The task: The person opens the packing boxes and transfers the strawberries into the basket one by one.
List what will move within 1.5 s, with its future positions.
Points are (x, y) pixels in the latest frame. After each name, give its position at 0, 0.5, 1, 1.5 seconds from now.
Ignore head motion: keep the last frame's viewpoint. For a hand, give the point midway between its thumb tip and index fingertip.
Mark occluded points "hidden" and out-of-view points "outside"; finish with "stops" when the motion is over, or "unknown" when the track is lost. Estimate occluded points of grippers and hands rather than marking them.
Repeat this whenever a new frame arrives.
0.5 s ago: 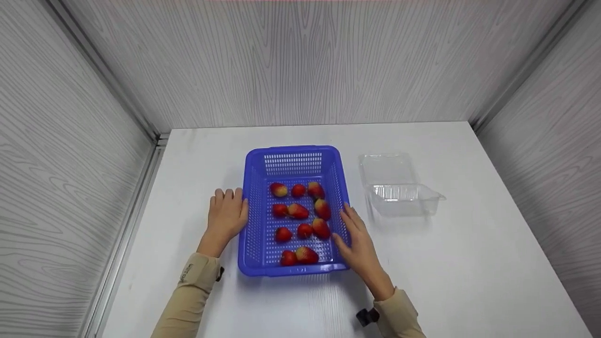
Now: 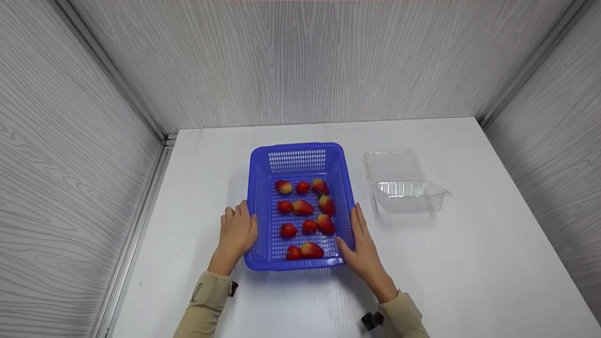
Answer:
clear plastic clamshell box: (403, 184) (403, 184) (405, 201) (380, 180)
right hand: (339, 219) (345, 215) (399, 220) (369, 209)

